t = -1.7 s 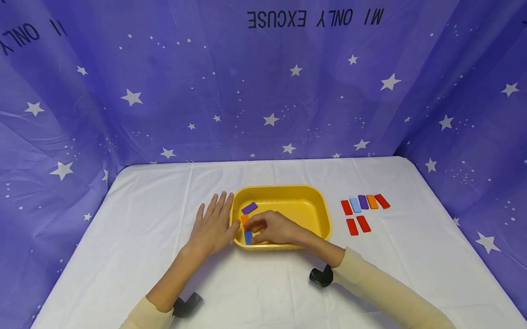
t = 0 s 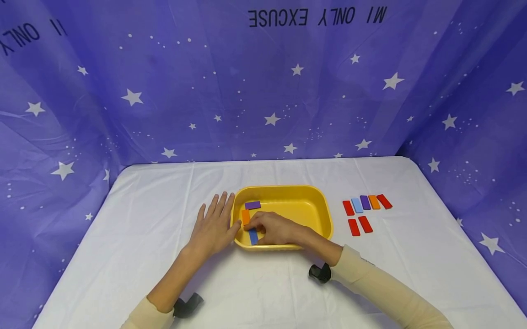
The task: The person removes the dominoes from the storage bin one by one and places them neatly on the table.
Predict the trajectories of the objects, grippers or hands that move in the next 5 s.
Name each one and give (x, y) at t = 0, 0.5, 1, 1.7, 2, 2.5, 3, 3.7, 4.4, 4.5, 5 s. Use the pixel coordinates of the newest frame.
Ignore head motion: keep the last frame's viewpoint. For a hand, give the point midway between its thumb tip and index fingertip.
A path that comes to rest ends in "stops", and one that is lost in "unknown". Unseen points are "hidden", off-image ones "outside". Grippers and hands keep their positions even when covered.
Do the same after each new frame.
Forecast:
dark blue domino: (254, 237) (268, 226) (288, 216) (329, 203) (353, 201) (381, 211) (380, 221) (375, 222) stops
right hand: (248, 239) (264, 229) (284, 218) (327, 203) (350, 201) (379, 210) (378, 221) (375, 222) (363, 209) (357, 206) (312, 202)

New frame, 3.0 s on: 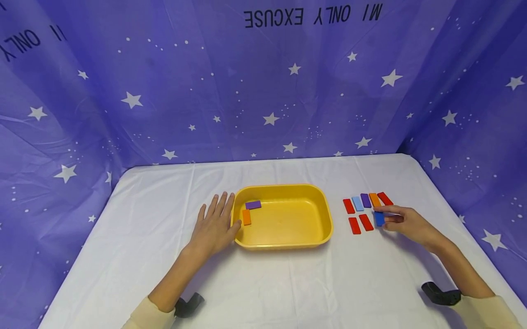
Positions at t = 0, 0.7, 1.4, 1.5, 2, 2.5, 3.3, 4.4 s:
right hand: (378, 219) (376, 220) (363, 207) (356, 205) (311, 201) (271, 212) (249, 222) (246, 219)

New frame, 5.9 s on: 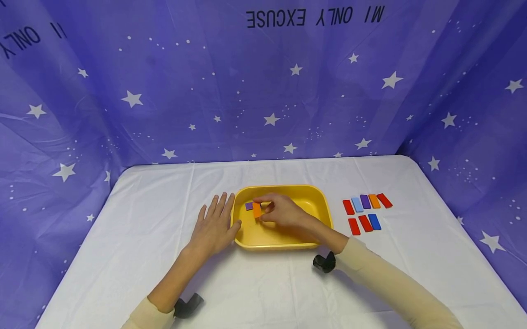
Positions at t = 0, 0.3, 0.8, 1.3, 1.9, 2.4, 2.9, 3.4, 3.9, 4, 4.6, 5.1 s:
orange domino: (257, 209) (272, 202) (312, 195) (348, 197) (381, 205) (386, 217) (385, 219) stops
right hand: (255, 211) (271, 204) (311, 197) (349, 198) (383, 205) (386, 216) (385, 219) (388, 216) (367, 204) (357, 204) (306, 205) (273, 205)

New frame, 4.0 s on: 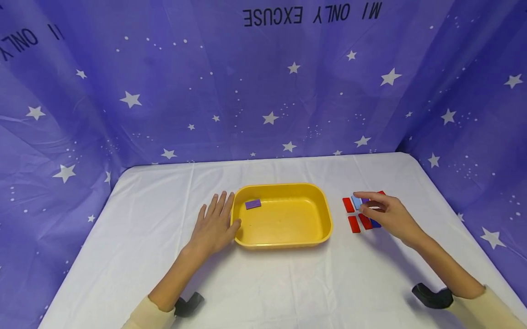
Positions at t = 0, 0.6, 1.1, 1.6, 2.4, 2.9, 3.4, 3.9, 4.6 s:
purple domino: (253, 204) (253, 204) (253, 204) (253, 204) (251, 204) (252, 206) (256, 210) (259, 210) (281, 194)
right hand: (357, 202) (305, 203) (273, 204) (259, 203) (251, 198) (250, 203) (251, 212) (254, 211) (275, 195)

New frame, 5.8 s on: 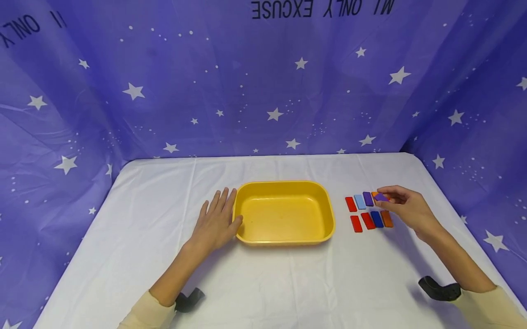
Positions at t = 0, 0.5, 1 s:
purple domino: (381, 197) (403, 211) (400, 213)
right hand: (378, 197) (401, 211) (397, 212)

